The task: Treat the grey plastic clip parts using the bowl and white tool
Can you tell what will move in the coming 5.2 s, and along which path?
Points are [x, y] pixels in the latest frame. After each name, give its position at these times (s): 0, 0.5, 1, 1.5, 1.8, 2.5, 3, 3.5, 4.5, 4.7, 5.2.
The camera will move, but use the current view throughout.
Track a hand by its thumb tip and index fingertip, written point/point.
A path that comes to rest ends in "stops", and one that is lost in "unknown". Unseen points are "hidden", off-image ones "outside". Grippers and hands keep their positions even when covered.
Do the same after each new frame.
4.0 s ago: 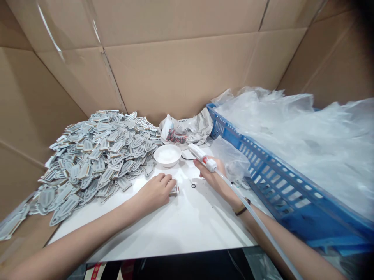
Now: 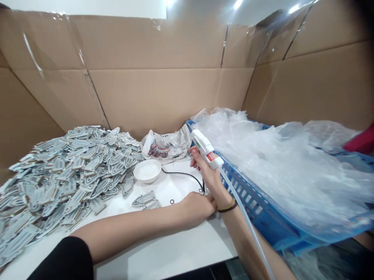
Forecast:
white hot glue gun: [206, 149] [196, 157] [191, 160] [187, 164] [186, 165] [184, 166] [184, 167] [183, 168] [181, 170] stops
grey plastic clip: [152, 206] [152, 206] [155, 210] [149, 214] [146, 215] [146, 215] [146, 215] [146, 215] [151, 212] stops
small clear plastic bag: hidden [184, 174] [173, 177] stops
left hand: [210, 213]/[212, 211] [182, 181]/[186, 180] [158, 204]/[160, 198] [152, 204]/[158, 193] [149, 173]/[151, 173] [149, 167]/[146, 169] [149, 186]/[147, 190] [148, 191]/[148, 195] [152, 210]/[151, 211] [150, 210]/[151, 211] [149, 206]/[150, 212]
right hand: [192, 149]/[190, 153] [186, 158]/[189, 169] [182, 163]/[186, 172] [178, 167]/[182, 174] [177, 168]/[182, 176] [177, 169]/[182, 178] [177, 170]/[183, 179] [176, 172]/[181, 179] [174, 174]/[181, 180] stops

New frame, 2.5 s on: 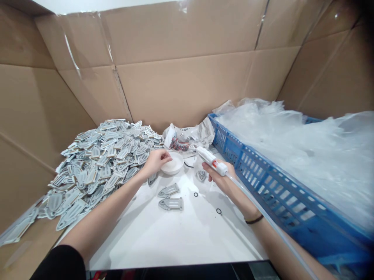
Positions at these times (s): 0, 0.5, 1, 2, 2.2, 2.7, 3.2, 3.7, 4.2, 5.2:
white hot glue gun: [210, 160] [210, 161] [208, 162] [207, 164] [207, 164] [206, 165] [207, 165] [209, 164] [198, 183] [196, 186]
grey plastic clip: [171, 204] [171, 204] [171, 204] [176, 202] [176, 201] [175, 203] [176, 205] [171, 195] [167, 188] [167, 187]
left hand: [172, 159]/[169, 161] [174, 178]/[172, 181] [172, 182]/[172, 185] [178, 200]/[175, 200] [175, 200]/[175, 201] [174, 196]/[174, 201] [177, 209]/[175, 201] [175, 186]/[175, 191] [169, 180]/[167, 186] [171, 182]/[167, 185]
right hand: [203, 163]/[208, 172] [202, 163]/[208, 173] [202, 165]/[207, 173] [200, 167]/[206, 174] [200, 168]/[205, 174] [199, 168]/[205, 174] [199, 168]/[205, 175] [198, 167]/[204, 175] [188, 187]/[197, 193] [192, 189]/[200, 197]

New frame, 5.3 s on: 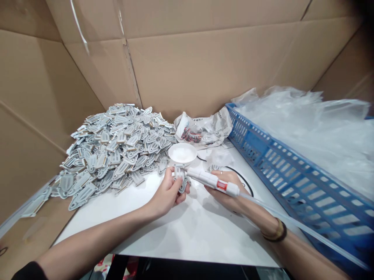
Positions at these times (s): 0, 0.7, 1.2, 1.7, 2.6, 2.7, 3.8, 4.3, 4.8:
white hot glue gun: [212, 180] [213, 179] [223, 168] [215, 179] [214, 181] [214, 181] [224, 171] [220, 172] [223, 168]
grey plastic clip: [181, 179] [179, 177] [185, 179] [180, 173] [181, 175] [182, 175] [188, 183] [99, 205] hidden
left hand: [185, 173]/[180, 177] [184, 172]/[179, 174] [187, 175]/[179, 180] [184, 169]/[176, 171] [186, 171]/[179, 173] [186, 171]/[179, 174] [189, 181]/[190, 180] [104, 195]/[98, 201] unknown
right hand: [207, 184]/[216, 193] [207, 181]/[216, 190] [210, 173]/[217, 184] [205, 182]/[214, 190] [207, 184]/[218, 193] [207, 184]/[219, 192] [208, 178]/[214, 186] [208, 177]/[217, 188] [211, 174]/[220, 185]

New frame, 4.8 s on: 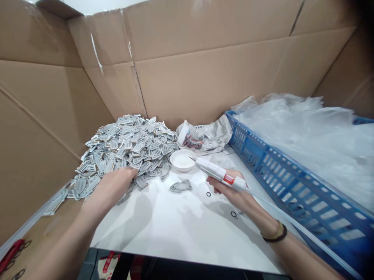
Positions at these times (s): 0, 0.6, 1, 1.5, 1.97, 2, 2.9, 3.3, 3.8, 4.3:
white hot glue gun: [219, 173] [222, 169] [222, 168] [222, 169] [220, 171] [220, 171] [211, 181] [212, 181] [211, 180] [220, 172]
grey plastic clip: [181, 186] [181, 186] [183, 186] [183, 184] [181, 177] [180, 177] [180, 179] [181, 179] [180, 178] [184, 177]
right hand: [208, 179]/[217, 189] [210, 174]/[216, 183] [211, 173]/[215, 181] [210, 174]/[214, 181] [207, 176]/[212, 184] [207, 176]/[212, 184] [204, 185]/[213, 194] [205, 186]/[216, 193] [205, 184]/[214, 192] [207, 179]/[211, 186]

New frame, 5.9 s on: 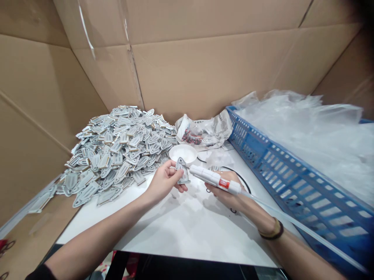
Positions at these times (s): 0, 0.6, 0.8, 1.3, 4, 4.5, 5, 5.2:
white hot glue gun: [214, 179] [215, 175] [216, 175] [223, 172] [227, 163] [249, 154] [247, 155] [243, 155]
grey plastic clip: [182, 170] [182, 171] [182, 170] [146, 193] hidden hidden hidden hidden
small clear plastic bag: [218, 161] [218, 161] [218, 161] hidden hidden [223, 164] [211, 157] [220, 195]
left hand: [189, 169]/[181, 171] [188, 168]/[182, 171] [188, 169]/[183, 169] [142, 195]/[140, 199] unknown
right hand: [206, 182]/[217, 190] [206, 181]/[215, 190] [206, 182]/[214, 190] [206, 181]/[206, 187] [211, 168]/[213, 175] [233, 153]/[229, 161] [232, 153]/[228, 162] [230, 154]/[225, 160]

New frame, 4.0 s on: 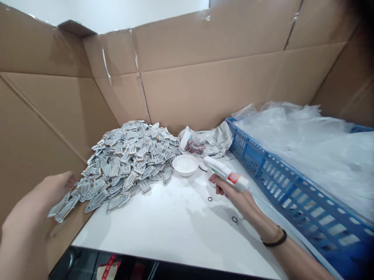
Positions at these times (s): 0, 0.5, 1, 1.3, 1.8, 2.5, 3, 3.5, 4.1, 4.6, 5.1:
white hot glue gun: [225, 172] [245, 163] [243, 164] [240, 165] [238, 164] [231, 166] [232, 169] [232, 171] [228, 167] stops
small clear plastic bag: hidden [220, 173] [208, 166] [213, 200] [213, 210] [208, 161] outside hidden hidden hidden hidden
grey plastic clip: hidden hidden hidden hidden [205, 198] [206, 199] [206, 199] [206, 199] [198, 209] [187, 204] [188, 202]
grey plastic clip: hidden hidden hidden hidden [192, 206] [179, 187] [179, 187] [179, 187] [179, 187] [181, 191] [185, 191]
right hand: [210, 177]/[213, 184] [230, 163]/[228, 171] [229, 163]/[226, 171] [227, 164]/[224, 169] [225, 165]/[224, 171] [222, 167]/[225, 177] unknown

